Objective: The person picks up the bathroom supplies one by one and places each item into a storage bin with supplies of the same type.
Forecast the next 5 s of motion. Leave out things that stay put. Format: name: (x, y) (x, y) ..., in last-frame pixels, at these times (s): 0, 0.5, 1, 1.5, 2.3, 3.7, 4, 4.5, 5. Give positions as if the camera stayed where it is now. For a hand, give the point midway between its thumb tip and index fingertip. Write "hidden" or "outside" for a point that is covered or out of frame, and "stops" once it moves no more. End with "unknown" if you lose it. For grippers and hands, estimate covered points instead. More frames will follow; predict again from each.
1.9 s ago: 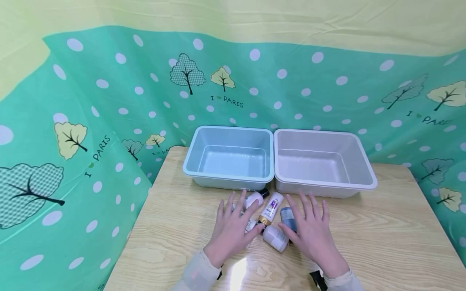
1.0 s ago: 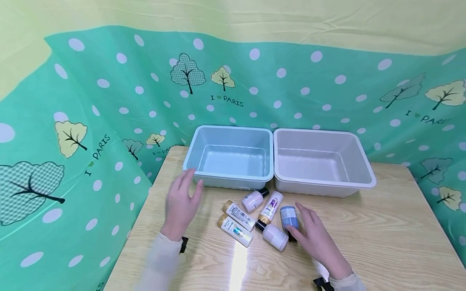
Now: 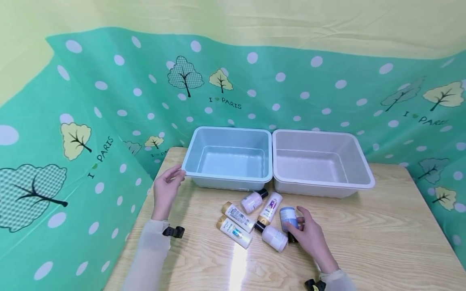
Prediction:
blue bottle with black cap: (289, 221) (290, 222) (291, 220) (287, 208) (247, 135) (219, 168) stops
right hand: (290, 217) (293, 215) (293, 213) (290, 198) (248, 126) (228, 146) (226, 138) (241, 150) (270, 195)

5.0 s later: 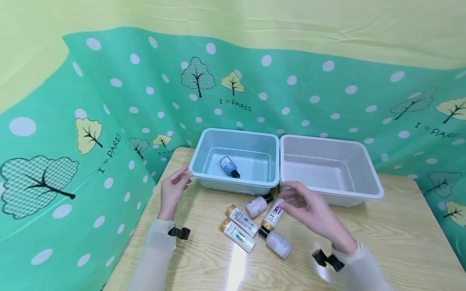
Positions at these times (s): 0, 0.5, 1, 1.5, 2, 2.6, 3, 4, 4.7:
pale lavender bottle with black cap: (276, 242) (276, 242) (276, 243) (276, 243) (276, 244) (276, 242) (276, 229) (267, 154) (240, 135)
right hand: (278, 197) (285, 227) (280, 237) (278, 242) (279, 243) (281, 241) (281, 229) (271, 154) (242, 133)

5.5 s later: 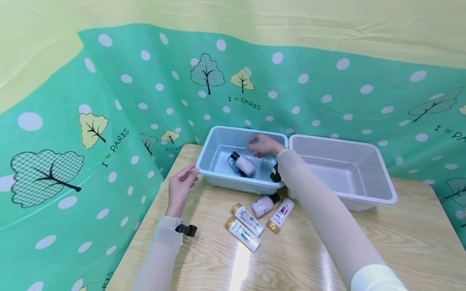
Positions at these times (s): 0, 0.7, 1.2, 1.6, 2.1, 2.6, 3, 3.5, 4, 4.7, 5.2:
pale pink bottle with black cap: (264, 205) (264, 205) (264, 205) (264, 205) (265, 206) (263, 203) (259, 200) (254, 198) (257, 198) (263, 204) (269, 197)
right hand: (245, 146) (252, 145) (274, 185) (276, 206) (274, 206) (272, 200) (270, 197) (263, 194) (266, 198) (277, 202) (284, 195)

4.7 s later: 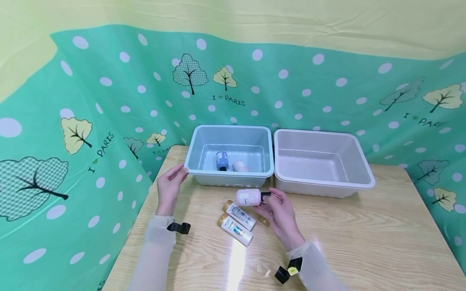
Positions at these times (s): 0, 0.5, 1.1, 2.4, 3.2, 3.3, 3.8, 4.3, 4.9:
pale pink bottle with black cap: (252, 197) (257, 189) (258, 171) (235, 143) (232, 153) stops
left hand: (181, 166) (181, 166) (180, 166) (179, 167) (180, 166) (180, 166) (180, 166) (180, 167) (183, 179)
right hand: (265, 195) (271, 188) (274, 167) (239, 135) (239, 133) (239, 132) (256, 152) (268, 191) (276, 213)

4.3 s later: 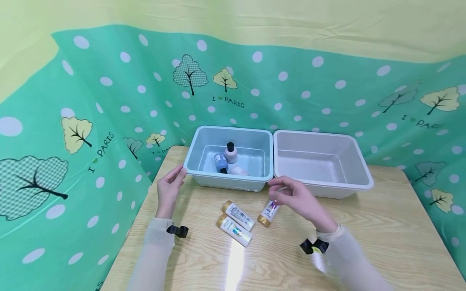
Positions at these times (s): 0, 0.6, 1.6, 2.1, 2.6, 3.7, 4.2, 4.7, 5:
white bottle with teal label and gold cap: (234, 230) (234, 230) (234, 230) (234, 230) (235, 230) (238, 231) (242, 236) (242, 238) (248, 238)
left hand: (179, 167) (183, 179) (217, 212) (217, 214) (219, 219) (226, 222) (231, 233) (230, 237) (233, 236)
right hand: (268, 191) (276, 213) (300, 208) (364, 178) (374, 177) (369, 178) stops

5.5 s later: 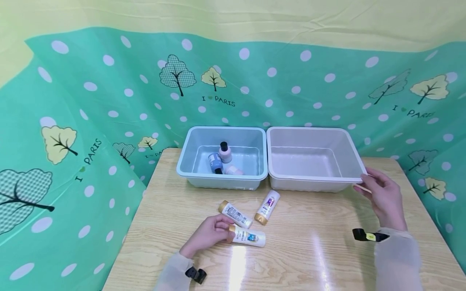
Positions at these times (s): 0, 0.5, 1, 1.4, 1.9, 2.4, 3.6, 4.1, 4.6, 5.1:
white bottle with teal label and gold cap: (247, 236) (259, 216) (276, 175) (290, 141) (310, 133) (311, 145) (295, 172) stops
left hand: (232, 232) (242, 212) (258, 170) (277, 135) (303, 124) (306, 136) (290, 166) (252, 203) (225, 204) (225, 209)

